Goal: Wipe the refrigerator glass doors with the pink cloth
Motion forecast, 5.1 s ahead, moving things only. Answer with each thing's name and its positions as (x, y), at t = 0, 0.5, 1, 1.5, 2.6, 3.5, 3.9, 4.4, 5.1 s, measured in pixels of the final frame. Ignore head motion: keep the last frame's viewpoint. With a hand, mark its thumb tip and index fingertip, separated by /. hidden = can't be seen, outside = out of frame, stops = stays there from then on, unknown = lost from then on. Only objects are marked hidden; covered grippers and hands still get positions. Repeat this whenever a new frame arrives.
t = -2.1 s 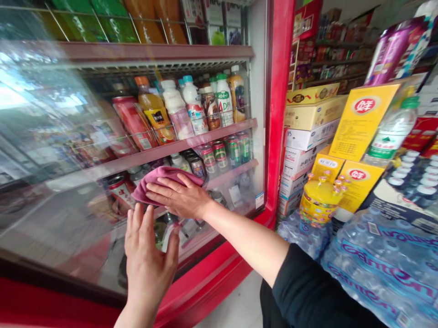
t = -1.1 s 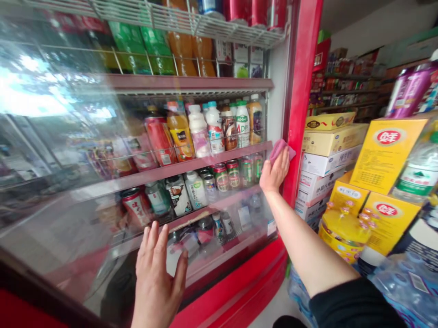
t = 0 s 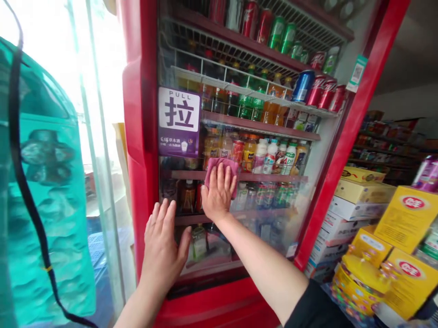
pink cloth: (222, 174) (208, 178) (283, 164) (255, 160) outside outside outside outside (157, 274)
left hand: (188, 226)/(176, 200) (202, 206)/(194, 179) (221, 202)/(217, 178) (202, 212)/(194, 186) outside outside outside outside (152, 237)/(148, 234)
right hand: (203, 187)/(211, 168) (198, 200)/(187, 186) (266, 173)/(278, 160) (242, 168)/(249, 154) outside outside outside unknown

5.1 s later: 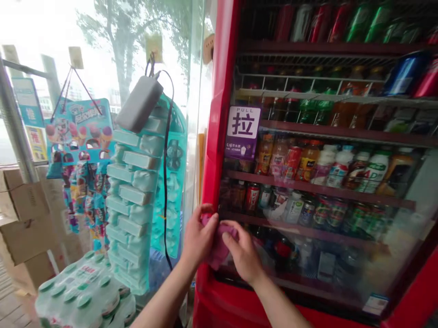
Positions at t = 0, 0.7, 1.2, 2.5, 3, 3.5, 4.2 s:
pink cloth: (219, 241) (204, 202) (194, 205) (88, 317) (138, 307) (207, 299) (232, 327)
red-framed glass refrigerator door: (318, 150) (338, 138) (336, 141) (329, 165) (331, 160) (339, 153) (339, 153)
left hand: (217, 214)/(214, 211) (207, 174)/(203, 149) (200, 174)/(197, 146) (171, 290)/(187, 254) (182, 244)/(195, 208) (202, 248)/(205, 249) (228, 288)/(225, 284)
right hand: (222, 231)/(219, 225) (213, 148)/(212, 146) (215, 148)/(213, 146) (208, 299)/(205, 273) (209, 249)/(202, 215) (227, 268)/(219, 256) (231, 312)/(232, 292)

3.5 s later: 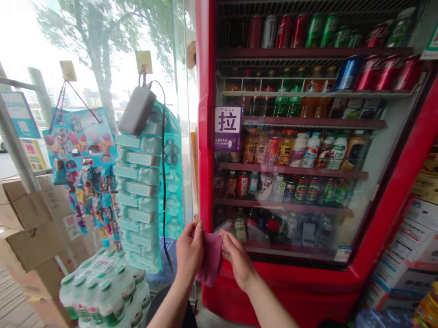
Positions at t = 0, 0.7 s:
pink cloth: (210, 258) (232, 278)
left hand: (203, 223)/(205, 226) (226, 251)/(224, 252)
right hand: (223, 234)/(218, 230) (230, 269)/(231, 258)

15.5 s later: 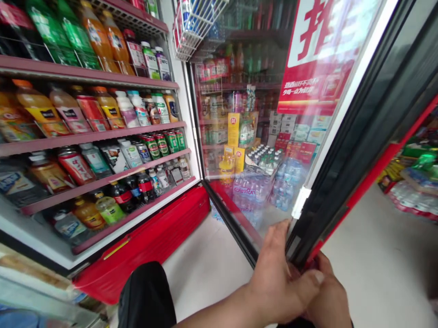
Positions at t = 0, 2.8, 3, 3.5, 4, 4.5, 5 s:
pink cloth: hidden (210, 220) (211, 220) (201, 215) (201, 198) (199, 164) (202, 127)
red-framed glass refrigerator door: (274, 109) (277, 100) stops
right hand: (294, 258)/(308, 246) (215, 210)/(215, 216) (216, 211)/(217, 214) (204, 208)/(208, 209) (204, 200)/(204, 198) (208, 164)/(208, 165) (208, 127)/(211, 125)

